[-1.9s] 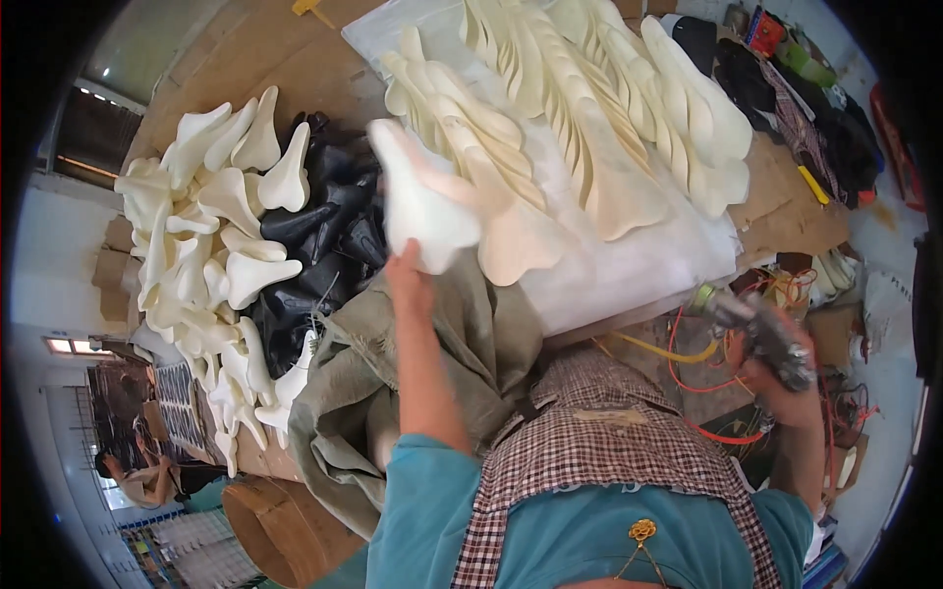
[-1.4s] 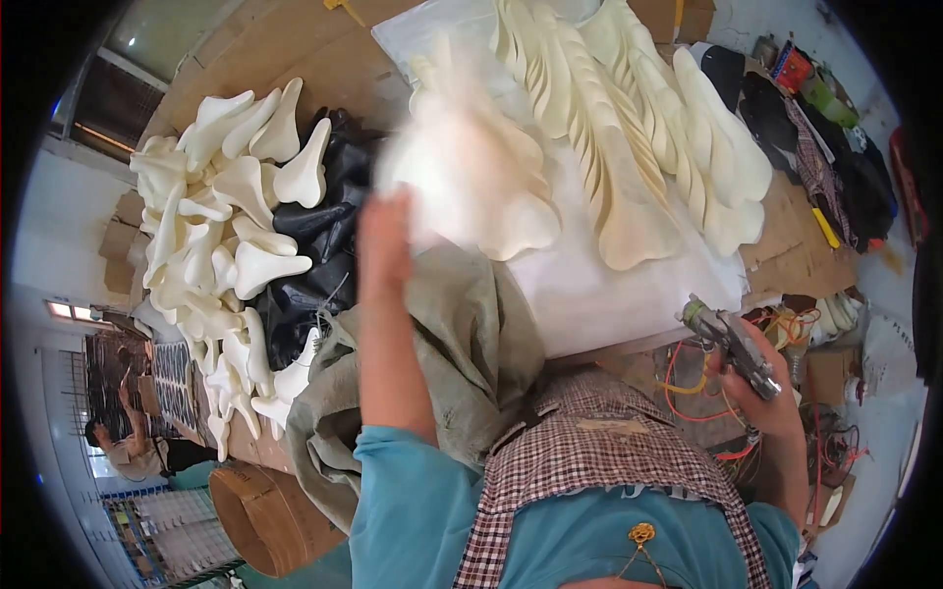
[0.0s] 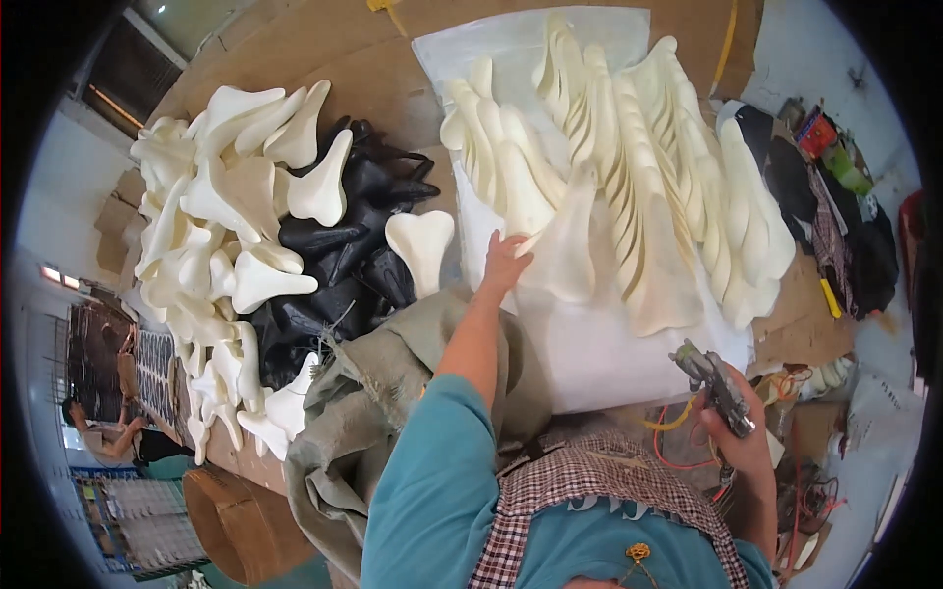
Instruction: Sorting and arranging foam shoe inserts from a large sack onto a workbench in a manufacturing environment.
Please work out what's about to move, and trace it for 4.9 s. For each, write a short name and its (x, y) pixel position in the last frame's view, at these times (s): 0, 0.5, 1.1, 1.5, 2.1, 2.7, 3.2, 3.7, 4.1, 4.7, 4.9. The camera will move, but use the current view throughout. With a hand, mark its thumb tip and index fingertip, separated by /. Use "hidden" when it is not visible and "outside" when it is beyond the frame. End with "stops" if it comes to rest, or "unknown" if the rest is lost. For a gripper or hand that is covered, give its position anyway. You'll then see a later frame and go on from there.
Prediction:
metal spray gun: (715, 386) (701, 354) (716, 358) (708, 336) (710, 314) (685, 331) (711, 270) (679, 280) (676, 268) (663, 282) (663, 231)
cream saddle-shaped foam pad: (564, 247) (156, 128) (249, 181) (249, 181) (249, 181) (249, 181) hidden hidden hidden hidden hidden
cream saddle-shaped foam pad: (523, 199) (523, 199) (539, 175) (492, 198) (534, 178) (538, 165) (221, 162) hidden hidden hidden hidden
cream saddle-shaped foam pad: hidden hidden hidden (496, 130) (496, 130) (496, 130) (496, 130) (470, 116) (472, 129) (353, 75) hidden
left hand: (524, 253)/(517, 239) (306, 162)/(309, 152) (518, 204)/(509, 202) (471, 233)/(465, 231) (499, 202)/(491, 191) (507, 191)/(501, 191) (435, 167)/(429, 162) (430, 165)/(425, 163) (442, 178)/(440, 176) (362, 133)/(354, 130) (438, 161)/(421, 154)
right hand: (702, 417)/(712, 365) (692, 384)/(698, 333) (709, 390)/(719, 332) (699, 369)/(703, 312) (698, 343)/(707, 290) (676, 360)/(684, 310) (698, 304)/(707, 248) (670, 308)/(673, 257) (665, 295)/(670, 249) (657, 309)/(659, 263) (648, 263)/(653, 214)

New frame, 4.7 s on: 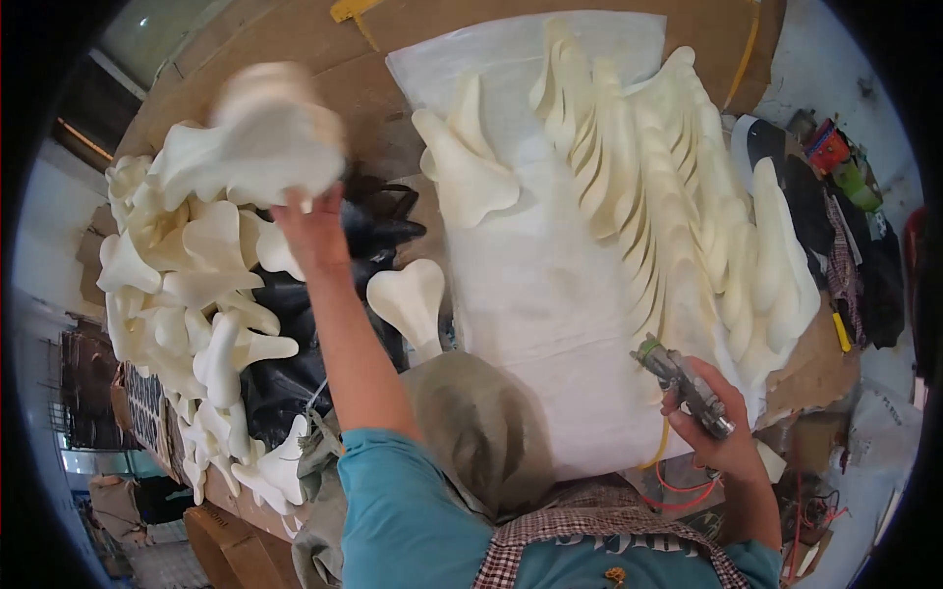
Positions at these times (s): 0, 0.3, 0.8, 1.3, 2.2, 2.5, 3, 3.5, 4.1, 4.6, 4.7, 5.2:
metal spray gun: (685, 386) (698, 348) (733, 287) (701, 307) (630, 372) (628, 404) (686, 472) (759, 549) (839, 512) (860, 452) (863, 440) (833, 431)
cream saddle-shaped foam pad: (408, 302) (408, 302) (408, 302) (408, 302) (397, 306) (410, 289) (319, 349) stops
cream saddle-shaped foam pad: (469, 180) (469, 180) (408, 181) (327, 254) (327, 254) (327, 254) hidden hidden hidden hidden hidden hidden
cream saddle-shaped foam pad: (469, 118) (469, 118) (469, 118) (464, 138) hidden hidden hidden hidden hidden hidden hidden hidden
cream saddle-shaped foam pad: (683, 362) (683, 362) (683, 362) (683, 362) (683, 362) (683, 362) (683, 362) (683, 362) (678, 363) (822, 313) (848, 320) (872, 432)
left hand: (313, 188)/(306, 181) (411, 202)/(392, 193) (391, 219)/(386, 211) (414, 163)/(412, 151) (357, 293)/(354, 283) (367, 284)/(354, 258) (237, 329)/(235, 323) (590, 332)/(581, 313) (586, 332)/(572, 317) (674, 277)/(657, 266) (725, 268)/(705, 257) (687, 307)/(672, 285)
right hand: (675, 418)/(682, 361) (676, 388)/(687, 321) (715, 344)/(734, 265) (684, 346)/(697, 283) (628, 409)/(626, 356) (623, 434)/(624, 385) (673, 503)/(688, 454) (735, 572)/(765, 531) (831, 531)/(843, 492) (855, 472)/(858, 435) (859, 462)/(860, 425) (828, 445)/(827, 433)

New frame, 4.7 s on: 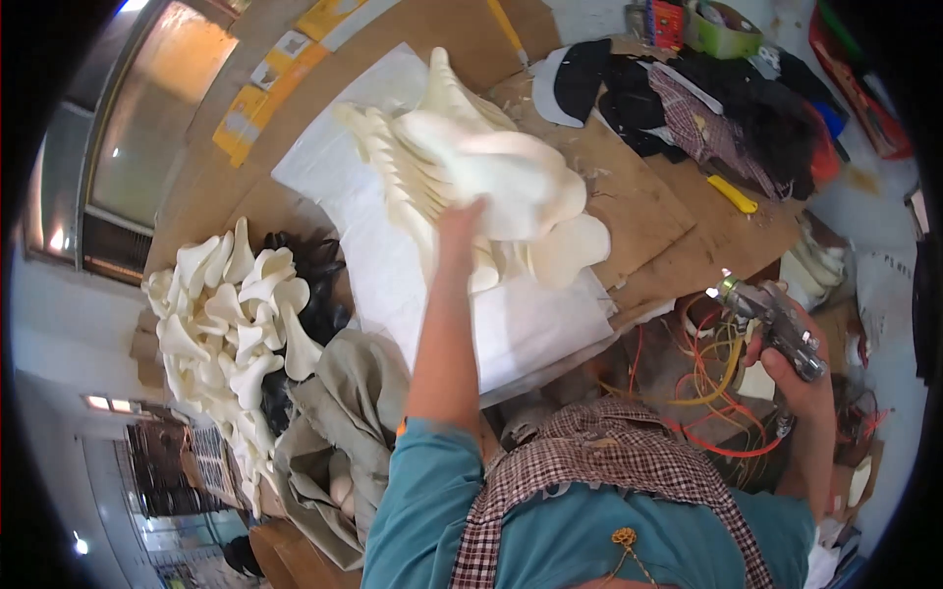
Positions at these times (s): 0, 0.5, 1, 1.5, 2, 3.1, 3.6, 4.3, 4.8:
metal spray gun: (771, 321) (706, 321) (699, 326) (636, 335) (599, 338) (721, 366) (755, 345) (640, 197) hidden
grey-green woven sack: (342, 427) (342, 427) (342, 427) (342, 427) (342, 427) (342, 427) (342, 427) (342, 427) (368, 462)
cream saddle-shaped foam pad: (494, 177) (351, 233) hidden hidden hidden hidden hidden hidden hidden
cream saddle-shaped foam pad: (474, 265) (474, 265) (461, 255) (490, 249) (445, 254) (425, 281) hidden hidden hidden
left hand: (483, 200)/(480, 199) (359, 252)/(367, 242) (397, 261)/(399, 259) (419, 248)/(406, 236) (360, 306)/(353, 311) (421, 318)/(406, 303) (546, 281)/(537, 266) (226, 424)/(233, 411) (385, 489)/(375, 489)
right hand: (765, 359)/(761, 299) (704, 342)/(701, 326) (692, 371)/(694, 295) (629, 375)/(640, 313) (595, 380)/(606, 318) (713, 404)/(714, 332) (742, 386)/(750, 318) (634, 211)/(633, 181) (538, 204)/(529, 178)

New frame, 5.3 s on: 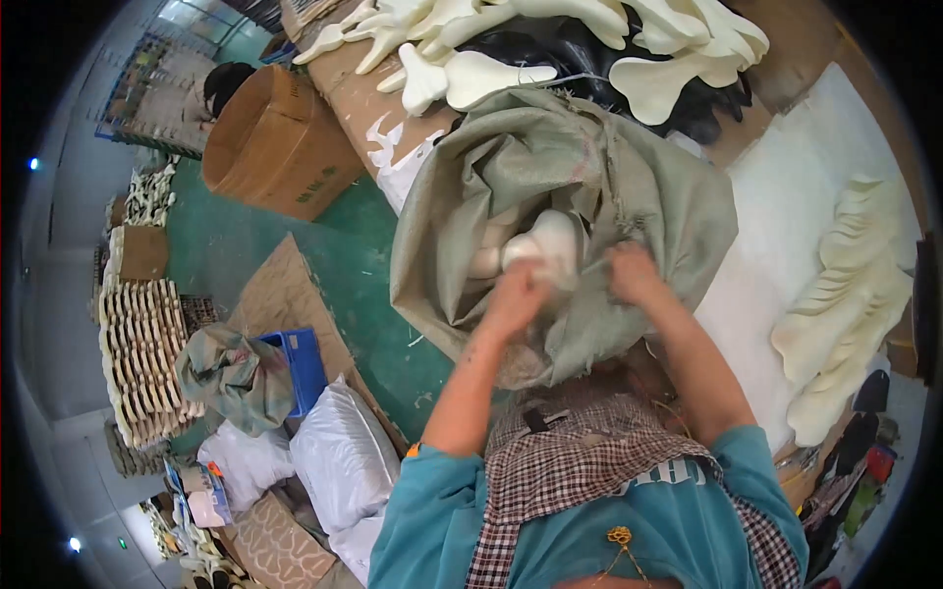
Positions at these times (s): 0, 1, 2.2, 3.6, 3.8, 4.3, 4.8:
grey-green woven sack: (560, 228) (554, 217) (595, 218) (576, 245) (583, 243) stops
cream saddle-shaped foam pad: hidden hidden hidden (566, 190) (566, 190) (547, 213) (607, 190)
bunch of cream foam pads: (530, 247) (530, 247) (479, 266) (807, 398) (792, 366) stops
left hand: (542, 284)/(538, 266) (505, 183)/(486, 142) (464, 113)/(477, 106) (466, 127)/(441, 117) (503, 160)/(496, 165) (524, 233)/(516, 216) (563, 209)/(560, 180)
right hand: (619, 269)/(612, 255) (532, 200)/(531, 195) (496, 261)/(498, 231) (843, 379)/(849, 390) (840, 351)/(858, 359) (565, 201)/(577, 182) (664, 115)/(659, 100)

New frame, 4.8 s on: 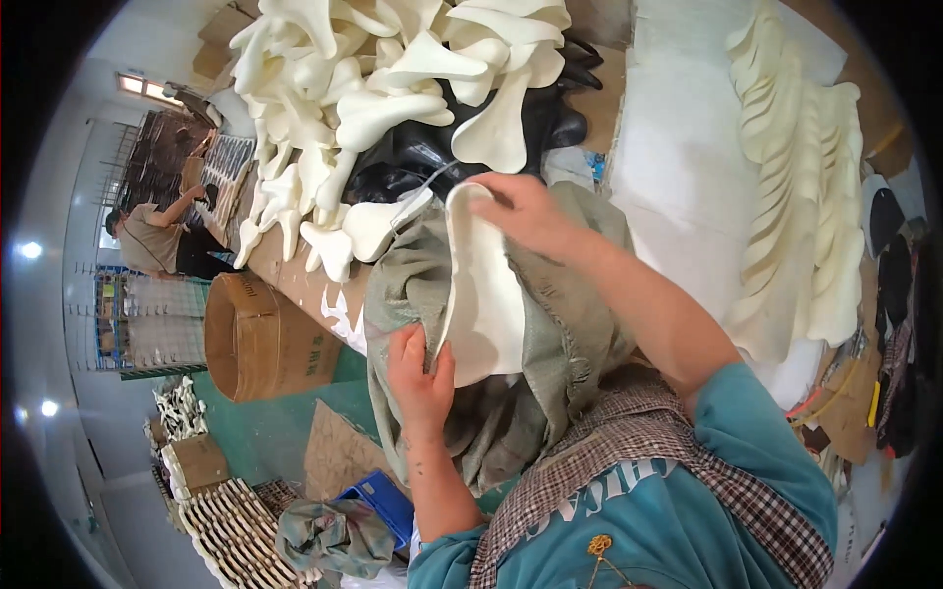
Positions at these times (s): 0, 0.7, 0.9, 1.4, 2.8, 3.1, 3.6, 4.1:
grey-green woven sack: (508, 331) (508, 331) (501, 316) (498, 334) (496, 342) (506, 325) (488, 342) (482, 335)
cream saddle-shaped foam pad: (482, 294) (705, 141) stops
bunch of cream foam pads: hidden (508, 315) (508, 315) (508, 315) (536, 313) (541, 288) (451, 331) (446, 335)
left hand: (445, 348)/(426, 331) (414, 366)/(388, 357) (445, 356)/(440, 347) (546, 376)/(546, 370) (551, 326)/(545, 317) (550, 299)/(545, 290) (496, 338)/(469, 324) (472, 342)/(422, 325)
right hand: (472, 210)/(465, 191) (742, 84)/(744, 82) (732, 73)/(739, 55) (603, 275)/(601, 275) (575, 266)/(569, 265) (587, 236)/(574, 240) (495, 209)/(493, 196) (467, 296)/(454, 265)

